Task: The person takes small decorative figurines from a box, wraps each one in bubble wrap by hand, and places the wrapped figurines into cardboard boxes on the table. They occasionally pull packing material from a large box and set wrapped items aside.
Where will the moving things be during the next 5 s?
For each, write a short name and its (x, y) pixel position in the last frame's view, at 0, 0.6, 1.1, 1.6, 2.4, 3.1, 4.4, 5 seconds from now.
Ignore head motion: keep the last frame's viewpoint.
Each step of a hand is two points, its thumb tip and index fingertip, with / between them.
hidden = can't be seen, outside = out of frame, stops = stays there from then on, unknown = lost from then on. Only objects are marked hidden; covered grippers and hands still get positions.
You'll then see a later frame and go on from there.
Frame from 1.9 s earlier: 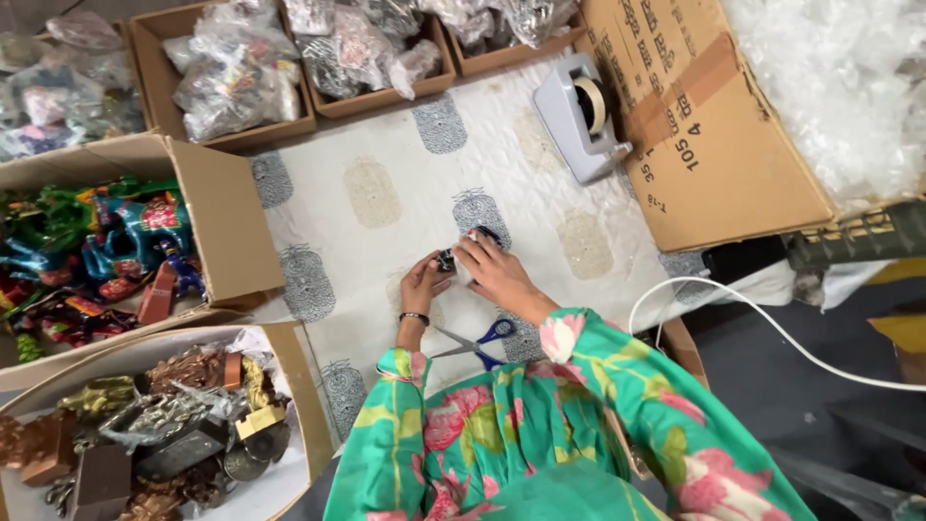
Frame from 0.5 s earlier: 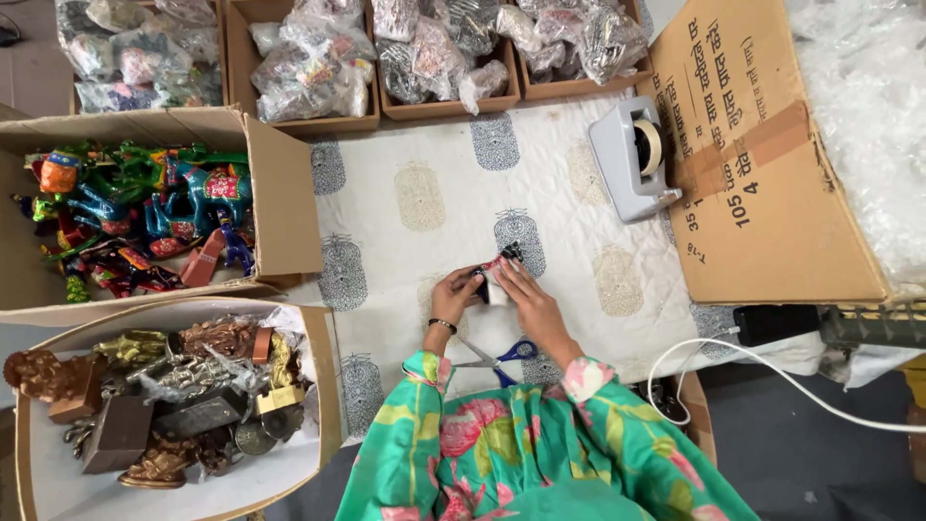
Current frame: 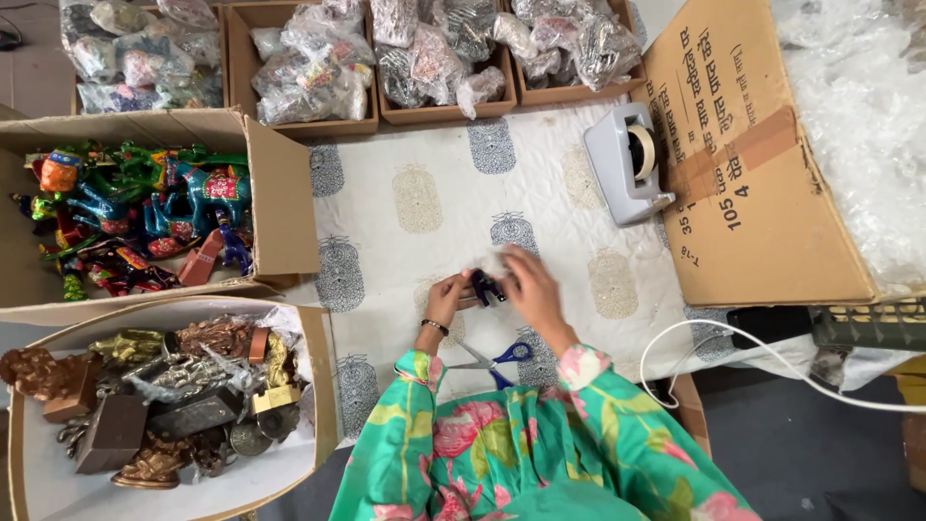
black animal figurine with red saddle: (488, 281) (510, 268) (510, 277) (496, 285) (520, 268) (514, 281) (498, 278) (501, 272)
small white wiping cloth: (492, 265) (507, 254) (538, 279) (501, 278) (492, 283) (550, 279) (492, 279) (529, 277)
left hand: (465, 274)/(474, 274) (461, 269)/(473, 272) (469, 277)/(471, 272) (466, 277)/(472, 273) (464, 275)/(476, 279) (477, 293)/(477, 278) (468, 281)/(475, 276) (478, 285)/(474, 272)
right hand: (514, 275)/(505, 251) (511, 272)/(515, 243) (542, 284)/(545, 281) (494, 303)/(500, 264) (496, 298)/(480, 273) (548, 286)/(551, 267) (492, 290)/(492, 268) (517, 286)/(523, 252)

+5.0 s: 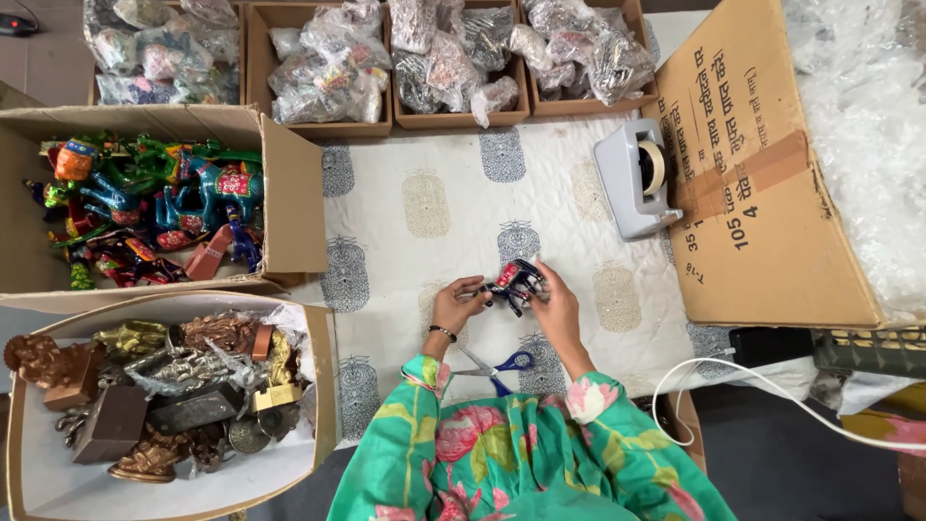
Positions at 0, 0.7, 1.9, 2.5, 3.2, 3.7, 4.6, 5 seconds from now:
black animal figurine with red saddle: (511, 279) (506, 274) (507, 276) (508, 277) (511, 278) (501, 288) (510, 277) (511, 257)
small white wiping cloth: (538, 287) (543, 296) (530, 298) (503, 304) (520, 319) (514, 280) (540, 316) (561, 305)
left hand: (486, 291)/(482, 278) (488, 297)/(479, 275) (486, 298)/(479, 276) (484, 299)/(479, 276) (489, 298)/(481, 278) (486, 296)/(478, 276) (486, 295)/(477, 273) (501, 279)/(497, 259)
right hand: (526, 295)/(534, 261) (554, 308)/(551, 290) (558, 300)/(545, 292) (525, 306)/(517, 294) (522, 326)/(518, 323) (530, 289)/(518, 276) (551, 331)/(541, 318) (554, 333)/(553, 318)

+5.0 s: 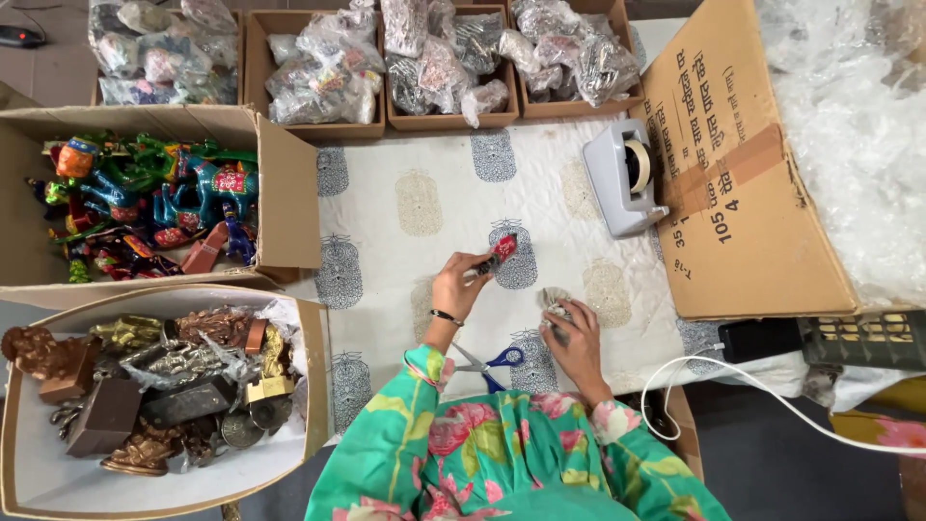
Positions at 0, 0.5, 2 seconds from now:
black animal figurine with red saddle: (501, 252) (504, 269) (507, 280)
small white wiping cloth: (553, 301) (551, 295) (526, 265)
left hand: (493, 276)/(489, 256) (495, 300)/(474, 276) (498, 297)/(497, 283)
right hand: (546, 330)/(545, 314) (558, 316)/(547, 301) (533, 294)/(519, 278)

